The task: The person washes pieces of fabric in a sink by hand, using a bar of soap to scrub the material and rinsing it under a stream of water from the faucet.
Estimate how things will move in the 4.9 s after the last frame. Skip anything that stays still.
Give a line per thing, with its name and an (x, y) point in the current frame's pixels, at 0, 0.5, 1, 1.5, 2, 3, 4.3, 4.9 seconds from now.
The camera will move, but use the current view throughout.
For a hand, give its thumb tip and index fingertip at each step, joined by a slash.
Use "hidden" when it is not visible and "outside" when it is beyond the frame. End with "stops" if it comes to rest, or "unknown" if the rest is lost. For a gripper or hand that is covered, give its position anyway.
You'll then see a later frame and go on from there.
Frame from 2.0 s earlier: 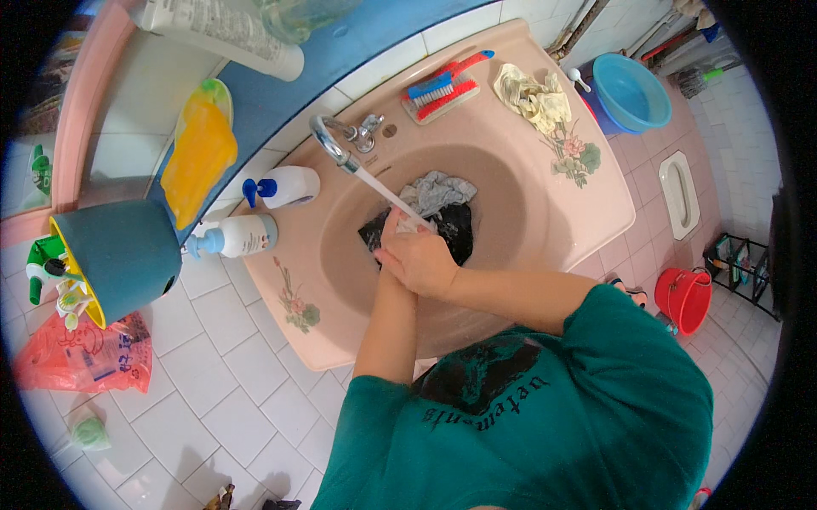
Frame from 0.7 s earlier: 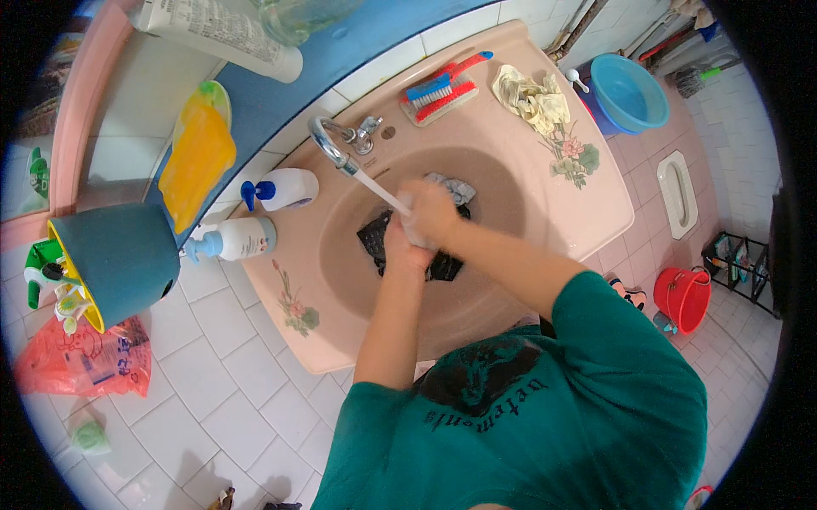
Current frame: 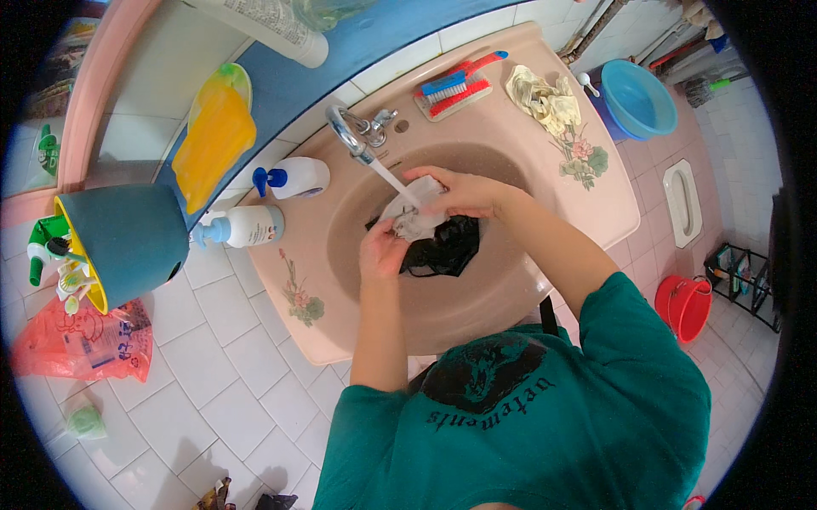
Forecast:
small white cloth: (417, 209) (414, 208) (418, 222) (414, 224) (408, 212) (420, 227) (427, 219) (414, 232)
left hand: (383, 215)/(391, 203) (390, 203)/(420, 195) (404, 190)/(420, 192) (398, 200)/(413, 192) (387, 208)/(409, 191) (392, 213)/(408, 209) (408, 192)/(423, 183) (400, 199)/(413, 191)
right hand: (422, 202)/(409, 183) (400, 202)/(407, 192) (402, 209)/(414, 209) (405, 213)/(409, 204) (405, 212)/(398, 197) (390, 240)/(398, 233) (398, 202)/(407, 203) (394, 245)/(399, 237)

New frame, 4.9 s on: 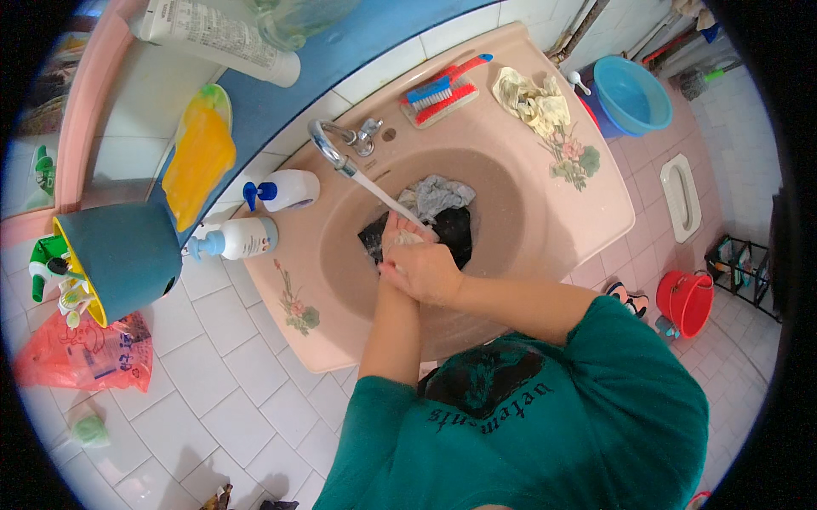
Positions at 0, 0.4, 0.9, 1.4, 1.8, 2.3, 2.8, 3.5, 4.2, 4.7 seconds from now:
small white cloth: (408, 238) (419, 217) (424, 226) (412, 256) (409, 218) (426, 225) (411, 231) (413, 229) (408, 238) (408, 229)
left hand: (395, 205)/(408, 197) (396, 208)/(417, 195) (404, 199)/(422, 193) (396, 205)/(411, 201) (380, 206)/(404, 192) (406, 193)/(421, 193) (400, 206)/(420, 202) (392, 201)/(402, 213) (393, 210)/(407, 207) (388, 201)/(403, 206)
right hand: (387, 252)/(393, 243) (403, 210)/(399, 198) (401, 210)/(408, 212) (392, 239)/(402, 237) (411, 207)/(410, 202) (406, 192)/(422, 200) (398, 234)/(406, 234) (391, 260)/(397, 253) (387, 253)/(396, 246) (387, 265)/(389, 258)

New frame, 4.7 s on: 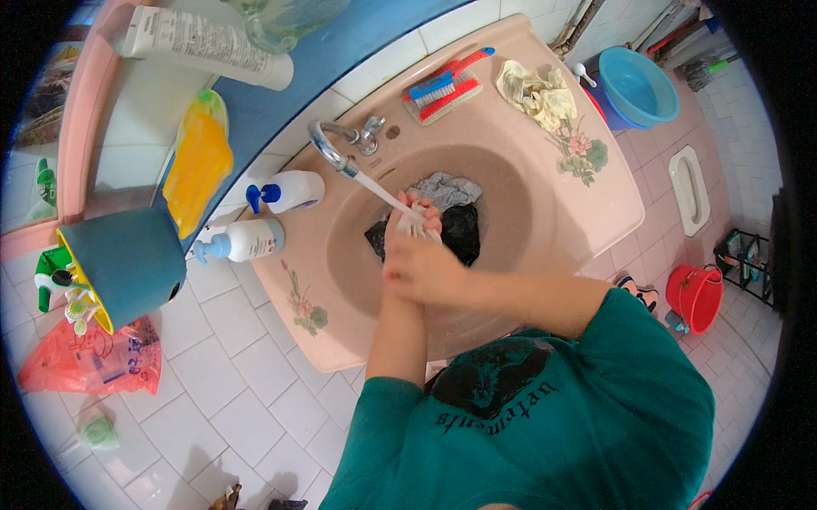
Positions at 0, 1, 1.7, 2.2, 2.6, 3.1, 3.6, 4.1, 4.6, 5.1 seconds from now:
small white cloth: (414, 227) (430, 224) (401, 215) (429, 227) (424, 228) (415, 219) (414, 225) (414, 228) (416, 221) (423, 225)
left hand: (393, 199)/(408, 204) (400, 202)/(420, 193) (384, 204)/(423, 195) (403, 194)/(425, 195) (407, 197)/(423, 191) (388, 204)/(414, 193) (403, 195)/(420, 195) (404, 208)/(419, 210) (391, 204)/(408, 199) (401, 211)/(420, 206)
right hand: (393, 264)/(396, 258) (409, 197)/(414, 199) (402, 202)/(409, 194) (411, 206)/(423, 205) (409, 200)/(421, 207) (401, 190)/(407, 187) (406, 218)/(415, 213) (394, 242)/(403, 237) (392, 256)/(392, 246) (399, 235)/(409, 231)

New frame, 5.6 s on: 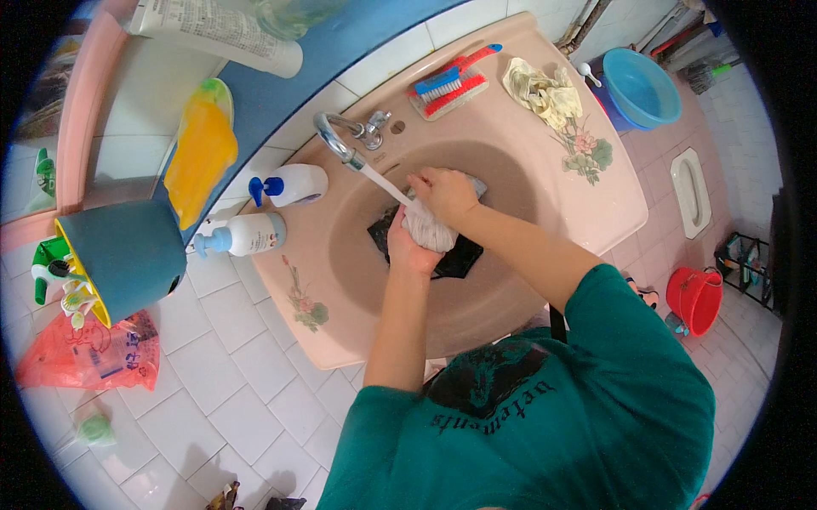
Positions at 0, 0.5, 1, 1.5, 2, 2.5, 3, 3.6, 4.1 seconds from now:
small white cloth: (429, 227) (431, 228) (434, 228) (421, 219) (426, 228) (420, 217) (423, 220) (420, 212) hidden
left hand: (399, 204)/(421, 189) (407, 200)/(424, 193) (410, 201)/(426, 190) (398, 206)/(418, 194) (408, 199)/(426, 192) (386, 209)/(415, 203) (421, 208)/(430, 193) (439, 242)/(437, 227) (429, 210)/(423, 196)
right hand: (407, 195)/(414, 193) (406, 217)/(405, 212) (404, 193)/(415, 199) (408, 191)/(412, 185) (407, 206)/(417, 207) (416, 203)/(415, 195) (414, 205)/(413, 198) (432, 222)/(406, 204) (440, 215)/(438, 203)

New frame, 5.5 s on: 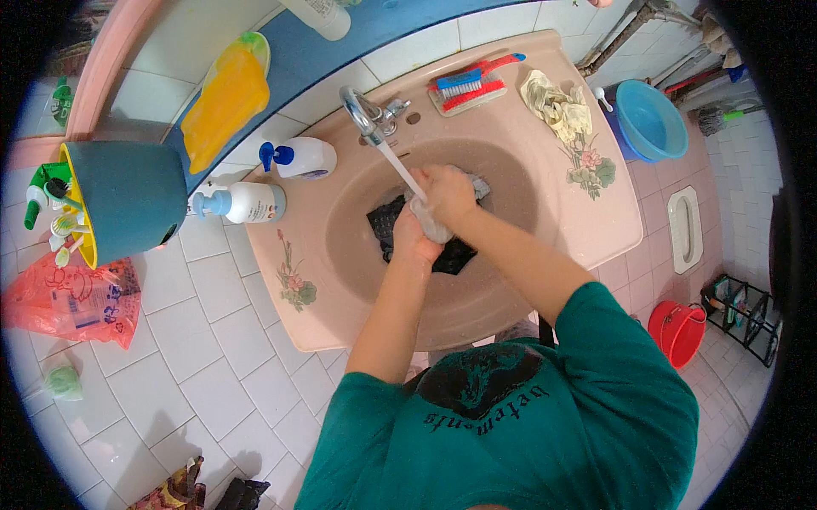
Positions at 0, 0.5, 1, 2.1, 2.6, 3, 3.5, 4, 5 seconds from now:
small white cloth: (430, 221) (419, 212) (429, 209) hidden (407, 243) (481, 224) (579, 199) (596, 194) (596, 194)
black fabric garment: (446, 252) (446, 252) (446, 252) (446, 252) (446, 252) (446, 252) (429, 231) (421, 219) (422, 222)
left hand: (415, 189)/(429, 181) (399, 195)/(418, 184) (411, 175)/(432, 182) (429, 226)/(422, 221) (418, 263)/(412, 257) (431, 276)/(422, 274) (446, 267)/(431, 236) (451, 234)/(435, 223) (395, 284)/(397, 259)
right hand: (410, 189)/(421, 195) (416, 178)/(429, 181) (433, 215)/(434, 203) (434, 225)/(434, 219) (424, 262)/(420, 235) (431, 267)/(429, 260) (561, 225)/(588, 197) (489, 246)/(483, 214) (429, 188)/(433, 177)

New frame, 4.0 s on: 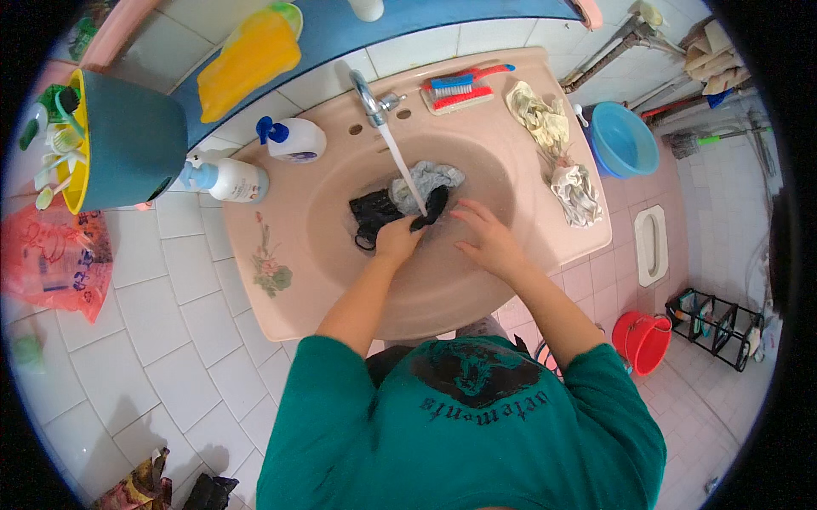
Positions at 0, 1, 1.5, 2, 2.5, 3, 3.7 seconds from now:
black fabric garment: (398, 213) (402, 211) (417, 235) (410, 236) (418, 216) (386, 226) (365, 241)
chrome faucet handle: (391, 102) (391, 102) (391, 102) (391, 102) (413, 105) (367, 118) (367, 118)
left hand: (427, 229)/(411, 219) (373, 272)/(375, 249) (417, 230)/(428, 229) (399, 208)/(418, 197) (400, 194)/(430, 181) (353, 219)/(389, 196) (324, 232)/(365, 198)
right hand: (466, 239)/(462, 208) (414, 179)/(416, 170) (412, 140)/(416, 142) (408, 187)/(405, 192) (418, 87)/(410, 102) (380, 119)/(395, 132) (257, 86)/(198, 73)

